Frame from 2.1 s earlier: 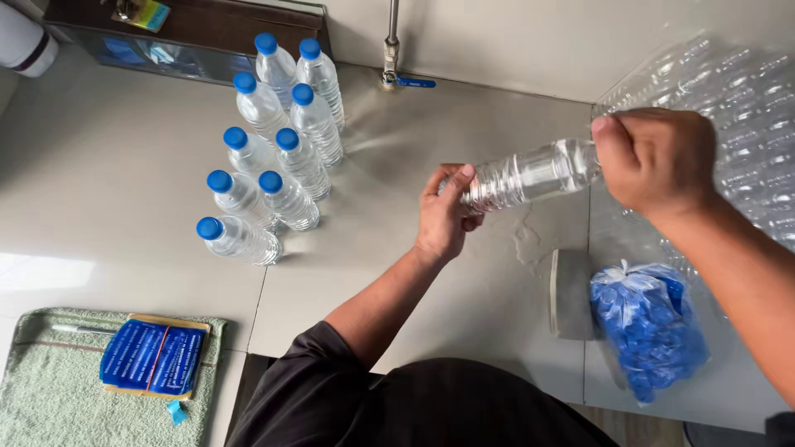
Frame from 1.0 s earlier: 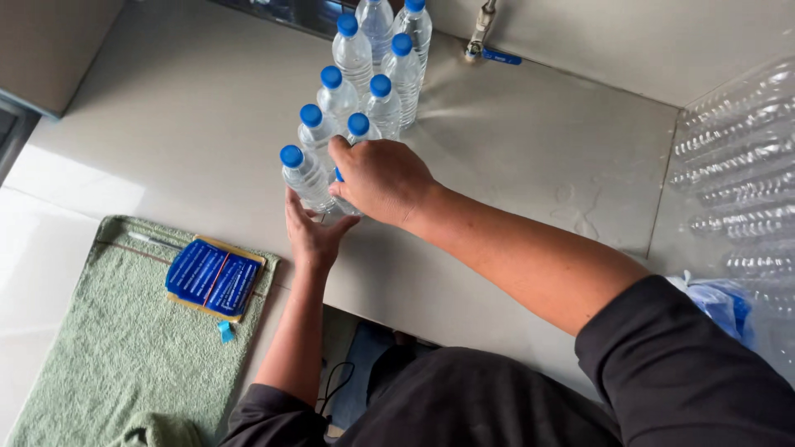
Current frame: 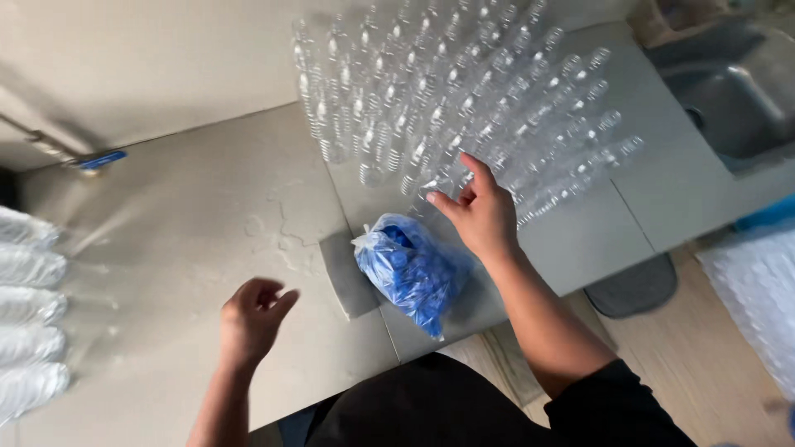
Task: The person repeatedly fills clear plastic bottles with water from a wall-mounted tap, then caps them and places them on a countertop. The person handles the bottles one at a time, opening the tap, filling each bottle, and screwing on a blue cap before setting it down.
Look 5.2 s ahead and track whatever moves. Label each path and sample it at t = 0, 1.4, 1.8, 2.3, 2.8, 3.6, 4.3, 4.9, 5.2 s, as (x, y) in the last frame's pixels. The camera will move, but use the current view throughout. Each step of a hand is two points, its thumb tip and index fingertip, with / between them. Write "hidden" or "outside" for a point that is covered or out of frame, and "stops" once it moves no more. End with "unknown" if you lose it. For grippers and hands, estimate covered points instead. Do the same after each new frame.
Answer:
blue tap lever: (102, 160) hidden hidden hidden (111, 147) stops
left hand: (295, 296)/(282, 292) (138, 152)/(131, 154) (136, 152)/(129, 155) (127, 150)/(117, 151) (126, 156)/(112, 145) (130, 156)/(122, 150) (128, 158)/(117, 148) stops
right hand: (432, 197)/(462, 158) (132, 194)/(126, 166) (132, 194)/(129, 169) (129, 197)/(128, 169) (131, 202)/(139, 162) stops

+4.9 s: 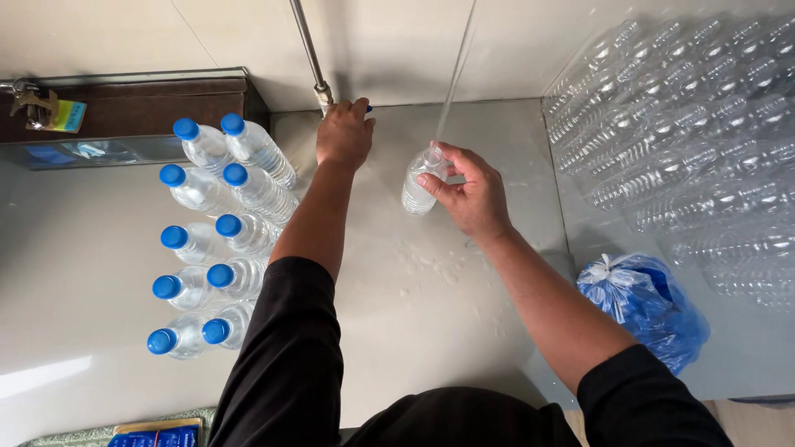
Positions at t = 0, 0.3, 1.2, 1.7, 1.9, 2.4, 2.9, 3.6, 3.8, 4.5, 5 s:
right hand: (422, 177)/(437, 147) (423, 177)/(437, 147) (419, 195)/(428, 144) stops

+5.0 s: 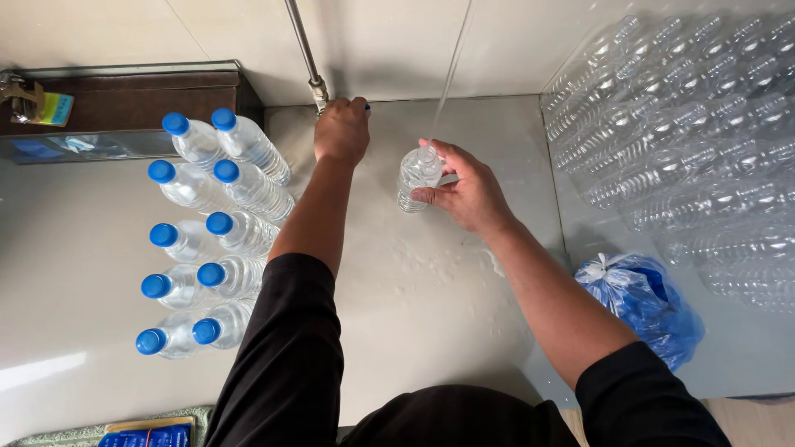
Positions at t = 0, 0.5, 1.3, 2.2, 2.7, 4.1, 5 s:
clear plastic bottle: (417, 179) (417, 178) (416, 181) (416, 181) (415, 175) (425, 176) (435, 213)
blue bottle cap: hidden hidden hidden (655, 256) (424, 162) (426, 157) (444, 206)
blue tap lever: (364, 107) (359, 111) (350, 118) stops
left hand: (365, 116)/(358, 113) (366, 123)/(363, 121) (364, 166)/(359, 135) (430, 245)/(386, 209) (447, 195)/(410, 152) (432, 203)/(419, 165) (463, 230)/(438, 184)
right hand: (414, 192)/(423, 142) (415, 192)/(427, 142) (682, 299)/(659, 284) (657, 269)/(656, 256) (425, 176)/(415, 153) (415, 172)/(445, 149) (443, 223)/(462, 203)

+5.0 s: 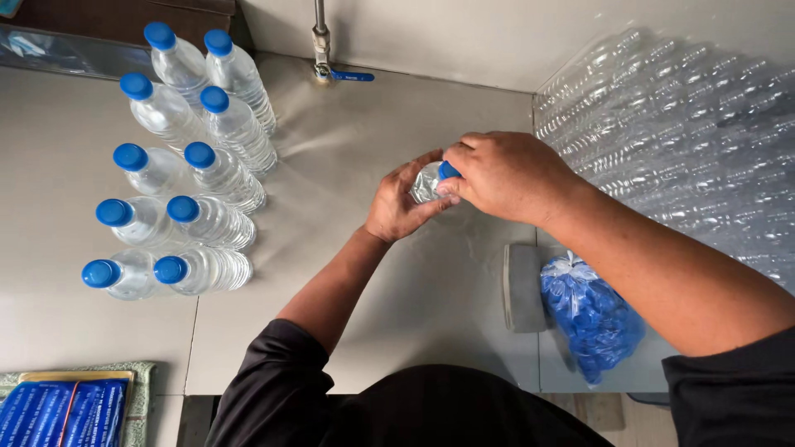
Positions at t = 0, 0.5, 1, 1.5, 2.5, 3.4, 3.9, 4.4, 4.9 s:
clear plastic bottle: (430, 183) (429, 187) (427, 187) (427, 182) (408, 160) (418, 156) (413, 153) stops
blue bottle cap: (447, 170) (448, 169) (447, 173) (450, 172) (510, 149) hidden hidden hidden hidden
left hand: (457, 201)/(440, 151) (454, 222)/(415, 137) (442, 217)/(430, 180) (440, 220)/(428, 183) (438, 195)/(409, 149) (376, 94)/(363, 55) (367, 83)/(357, 84) (366, 74)/(359, 76) (365, 90)/(367, 81)
right hand: (444, 186)/(465, 170) (442, 185)/(463, 169) (443, 190)/(459, 174) (449, 189)/(441, 163) (505, 164)/(499, 140) (389, 181)/(427, 152) (386, 178)/(417, 148) (378, 173)/(410, 143) (390, 180)/(420, 140)

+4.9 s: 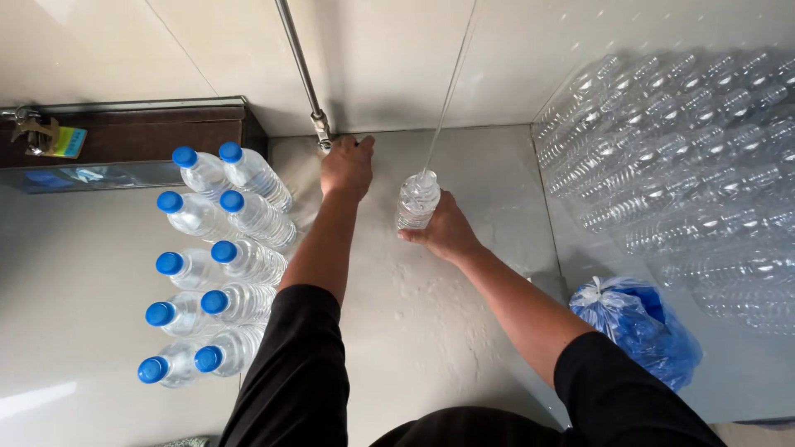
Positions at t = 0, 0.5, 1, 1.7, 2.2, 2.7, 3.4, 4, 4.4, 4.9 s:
clear plastic bottle: (417, 202) (416, 202) (420, 196) (422, 196) (422, 196) (423, 197) (422, 198) (444, 222) (451, 222) (454, 213)
blue bottle cap: hidden (497, 206) (441, 176) (421, 184) (424, 176) (424, 183) (428, 178) (482, 188) (489, 196) (488, 174)
left hand: (369, 152)/(369, 144) (358, 164)/(360, 154) (448, 226)/(404, 167) (441, 219)/(418, 183) (434, 219)/(419, 187) (433, 222)/(420, 188) (438, 222)/(424, 193) (379, 208)/(455, 213) (414, 209)/(430, 223) (423, 206)/(447, 218)
right hand: (401, 235)/(425, 191) (495, 220)/(493, 187) (449, 186)/(432, 164) (432, 189)/(418, 182) (415, 195)/(447, 176) (441, 191)/(432, 180) (415, 188)/(449, 178) (448, 212)/(505, 171) (458, 194)/(513, 197) (461, 205)/(508, 165)

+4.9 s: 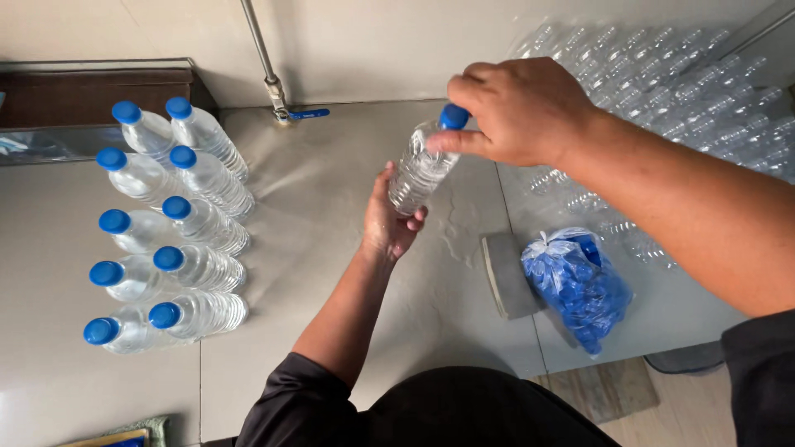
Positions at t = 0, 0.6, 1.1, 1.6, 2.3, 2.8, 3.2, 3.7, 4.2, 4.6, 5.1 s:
clear plastic bottle: (422, 168) (423, 171) (392, 148) (441, 220) (437, 200) (373, 175) (303, 172) (282, 153) (266, 155) stops
blue bottle cap: (455, 117) (463, 126) (440, 90) (487, 170) (478, 154) (379, 142) (335, 131) (289, 120) (251, 110) stops
clear plastic bottle: hidden hidden hidden hidden hidden hidden hidden hidden hidden (761, 254) (712, 254)
left hand: (393, 164)/(415, 176) (379, 172)/(388, 190) (341, 174)/(356, 188) (432, 240)/(468, 262) (425, 218)/(471, 234) (373, 212)/(334, 171) (352, 238)/(317, 227) (353, 244)/(331, 238) (390, 263)/(377, 255) (479, 260)/(473, 261) (514, 255)/(504, 258)
right hand: (431, 147)/(472, 109) (442, 118)/(483, 135) (439, 165)/(440, 118) (452, 259)/(457, 223) (509, 253)/(479, 148) (360, 147)/(375, 138) (280, 145)/(287, 138) (242, 123)/(255, 112) (509, 270)/(504, 260) (719, 290)/(741, 288) (746, 240)/(764, 230)

